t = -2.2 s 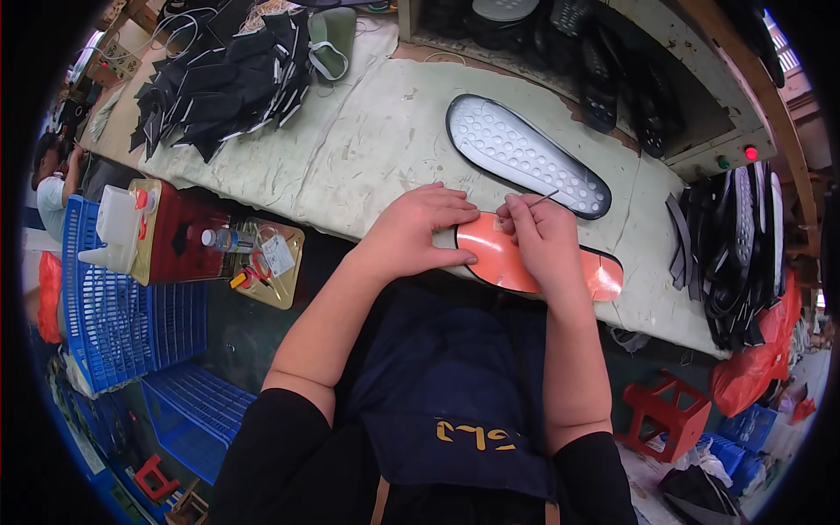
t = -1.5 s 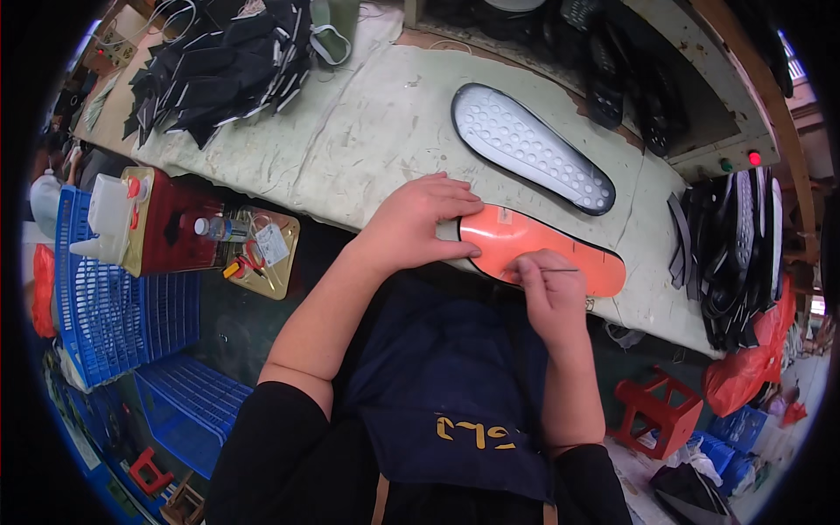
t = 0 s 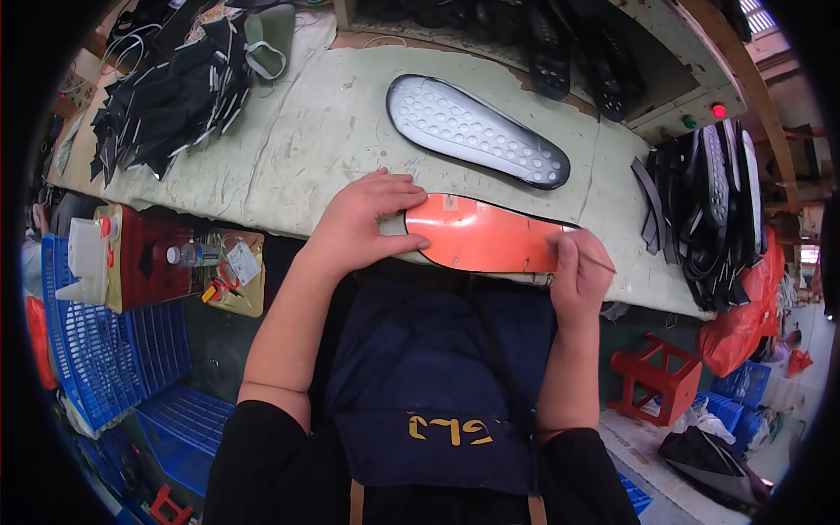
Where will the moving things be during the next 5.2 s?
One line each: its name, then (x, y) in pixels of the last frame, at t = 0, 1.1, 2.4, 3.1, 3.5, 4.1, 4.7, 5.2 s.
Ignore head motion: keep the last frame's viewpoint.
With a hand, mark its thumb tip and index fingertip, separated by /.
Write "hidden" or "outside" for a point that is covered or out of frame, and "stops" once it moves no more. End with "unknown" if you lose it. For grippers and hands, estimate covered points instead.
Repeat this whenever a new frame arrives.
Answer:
orange sole template: hidden (508, 230) (613, 193) (603, 214) (491, 239) (483, 230) (484, 230) (475, 232)
thin marking pen: (591, 257) hidden hidden (656, 274) hidden hidden hidden (472, 163)
white dimpled sole with black rim: (476, 130) (476, 130) (476, 130) (478, 186) (466, 207) (489, 234) (489, 232) (482, 234)
right hand: (557, 233)/(549, 240) (562, 212)/(560, 209) (646, 244)/(634, 236) (647, 253)/(631, 253) (556, 219)/(563, 231) (548, 208)/(557, 219) (542, 168)/(519, 174) (446, 171)/(447, 190)

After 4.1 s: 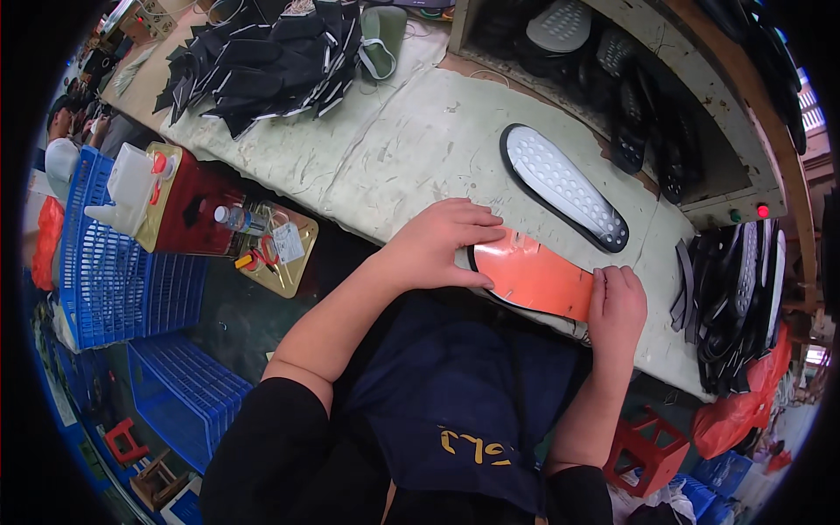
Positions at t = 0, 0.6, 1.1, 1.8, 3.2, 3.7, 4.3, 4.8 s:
orange sole template: (541, 278) (542, 278) (535, 278) (544, 276) (545, 279) (544, 279) (549, 275) (629, 272)
thin marking pen: hidden hidden (546, 216) (542, 301) (604, 332) (592, 348) (640, 339) (667, 332)
white dimpled sole with black rim: (538, 281) (542, 281) (534, 281) (544, 279) (545, 281) (544, 281) (538, 297) outside
left hand: (484, 284)/(501, 233) (479, 285)/(496, 233) (481, 285)/(498, 234) (481, 285)/(499, 235) (477, 282)/(497, 233) (475, 279)/(494, 230) (506, 308)/(521, 226) outside
right hand: (599, 271)/(605, 282) (608, 237)/(586, 237) (522, 217)/(517, 234) (513, 292)/(512, 296) (582, 311)/(576, 313) (576, 318)/(572, 320) (615, 274)/(615, 276) (667, 307)/(653, 310)

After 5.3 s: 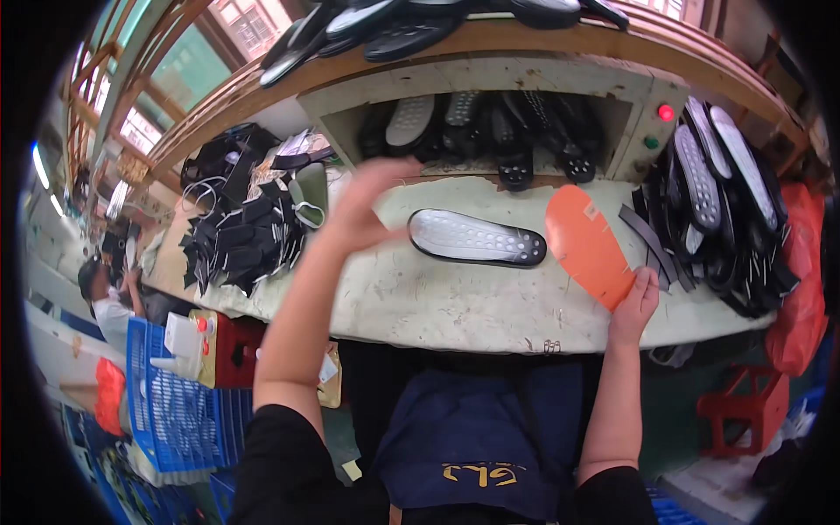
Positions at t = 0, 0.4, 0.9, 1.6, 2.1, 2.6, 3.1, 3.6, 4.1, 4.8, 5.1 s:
orange sole template: (589, 248) (590, 254) (553, 260) (505, 325) (476, 320) (484, 321) (486, 320) (478, 321) (475, 325) (486, 320) (475, 320)
thin marking pen: (649, 301) (643, 302) (635, 304) hidden hidden hidden hidden (483, 270) (462, 266) (475, 343) (541, 308)
white dimpled sole with black rim: (476, 239) (479, 254) (525, 329) (478, 320) (481, 324) (492, 323) (493, 322) (480, 323) (478, 327) (488, 321) (477, 322)
left hand: (409, 215)/(405, 159) (434, 284)/(428, 237) (522, 369)/(486, 303) (435, 356)/(439, 277) (437, 343)/(434, 296) stops
right hand: (644, 270)/(632, 275) (642, 279)/(630, 283) (611, 283)/(601, 296) (568, 294)/(576, 306) (538, 289)/(545, 294) (561, 298)/(559, 294) (565, 296)/(561, 294) (459, 275)/(459, 293) (445, 274)/(453, 284) (455, 343)/(460, 342) (502, 311)/(506, 320)

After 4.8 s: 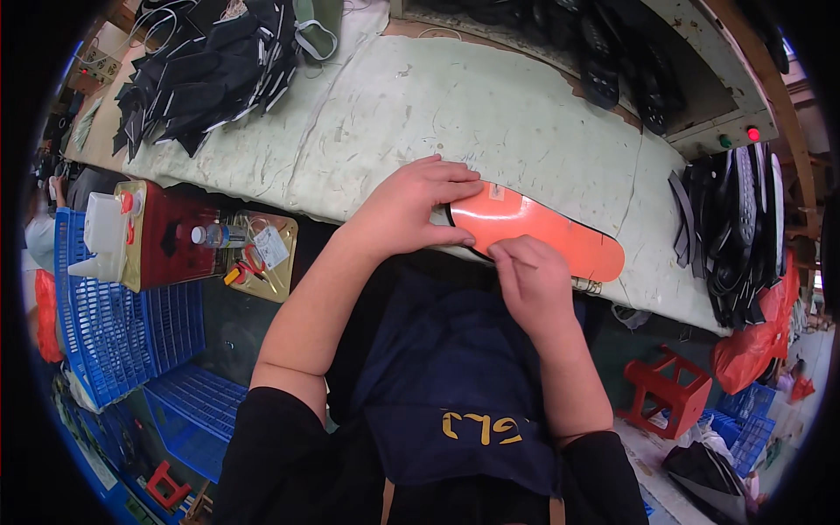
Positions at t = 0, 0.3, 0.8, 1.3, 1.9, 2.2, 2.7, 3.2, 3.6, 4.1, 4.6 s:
orange sole template: (535, 234) (522, 231) (524, 231) (527, 231) (534, 233) (522, 230) (629, 223) (611, 221) (612, 237) (611, 248) (608, 245)
thin marking pen: (517, 260) (610, 243) (592, 208) (621, 259) (597, 307) (619, 296) (646, 280) (667, 267) (669, 278) (670, 283) (661, 282)
white dimpled sole with black rim: (535, 236) (522, 233) (524, 234) (527, 234) (534, 235) (518, 246) (486, 191) hidden hidden hidden hidden
right hand: (491, 254)/(497, 254) (565, 231)/(561, 241) (573, 204)/(571, 222) (587, 237)/(579, 245) (572, 274)/(573, 275) (581, 216)/(580, 213) (664, 252)/(655, 254) (659, 247)/(647, 254) (664, 257)/(651, 265) (664, 259)/(651, 266) (655, 255)/(650, 264)

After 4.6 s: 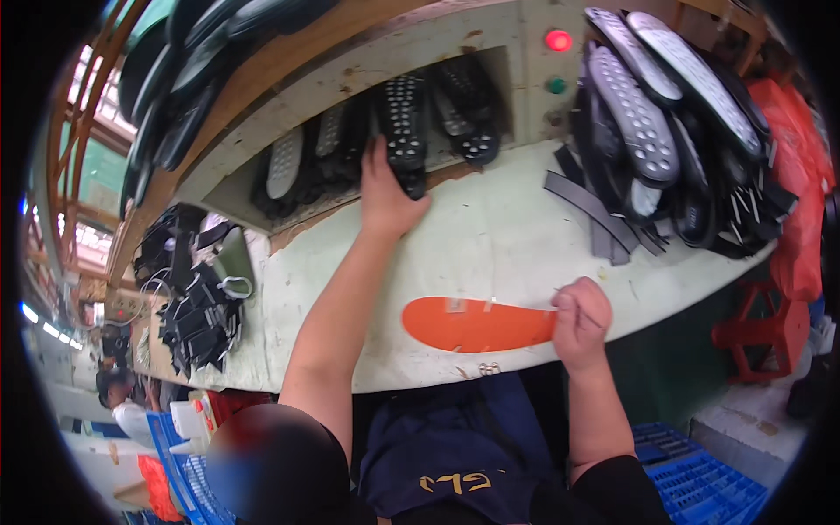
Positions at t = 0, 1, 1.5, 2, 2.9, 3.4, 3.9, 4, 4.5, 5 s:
orange sole template: (480, 324) (564, 287) (556, 265) (571, 260) (560, 300) (416, 336) (439, 328) (422, 339) (393, 350) (402, 346)
thin marking pen: (584, 312) (638, 282) (637, 275) (648, 278) hidden hidden (506, 289) hidden hidden hidden
stack of white dimpled soles: (406, 129) (259, 264) (325, 268) stops
black sole with white dots: hidden (293, 279) (391, 208) (434, 201) (402, 360) (403, 368) (388, 354) (388, 360) (392, 352) (402, 349)
left hand: (421, 185)/(380, 134) (254, 332)/(208, 311) (405, 247)/(380, 217) (405, 209)/(411, 159) (406, 394)/(387, 361) (404, 378)/(354, 333) (406, 386)/(359, 331) (398, 388)/(351, 333) (382, 385)/(349, 336) (378, 380)/(349, 333)
right hand: (556, 291)/(558, 303) (617, 264)/(600, 278) (616, 257)/(603, 279) (625, 258)/(609, 277) (586, 266)/(577, 282) (452, 297)/(471, 310) (479, 286)/(494, 308) (453, 297)/(471, 308) (415, 298)/(423, 295) (450, 306)/(450, 297)

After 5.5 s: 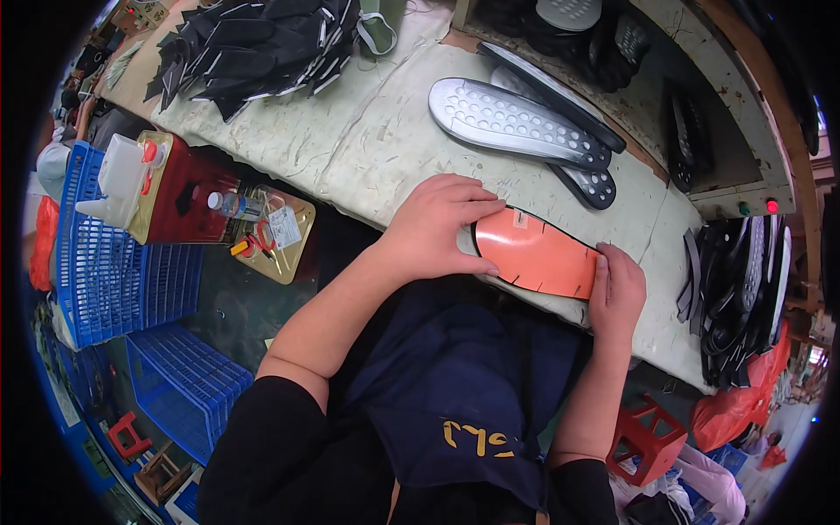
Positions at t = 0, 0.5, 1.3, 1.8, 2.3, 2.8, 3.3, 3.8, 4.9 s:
orange sole template: (539, 255) (539, 252) (556, 258) (546, 256) (546, 256) (555, 256) (558, 256) (548, 254) (552, 260)
thin marking pen: hidden hidden (685, 283) (563, 196) (558, 245) (551, 295) (582, 303) (624, 248) (584, 338)
black sole with white dots: (538, 257) (537, 255) (553, 260) (543, 259) (543, 259) (553, 258) (555, 258) (547, 257) (549, 262)
right hand: (603, 256)/(602, 248) (604, 252)/(603, 244) (658, 237)/(641, 232) (533, 189)/(523, 210) (549, 201)/(544, 211) (523, 282)/(529, 287) (558, 280)/(557, 287) (605, 233)/(599, 248) (578, 304)/(579, 307)

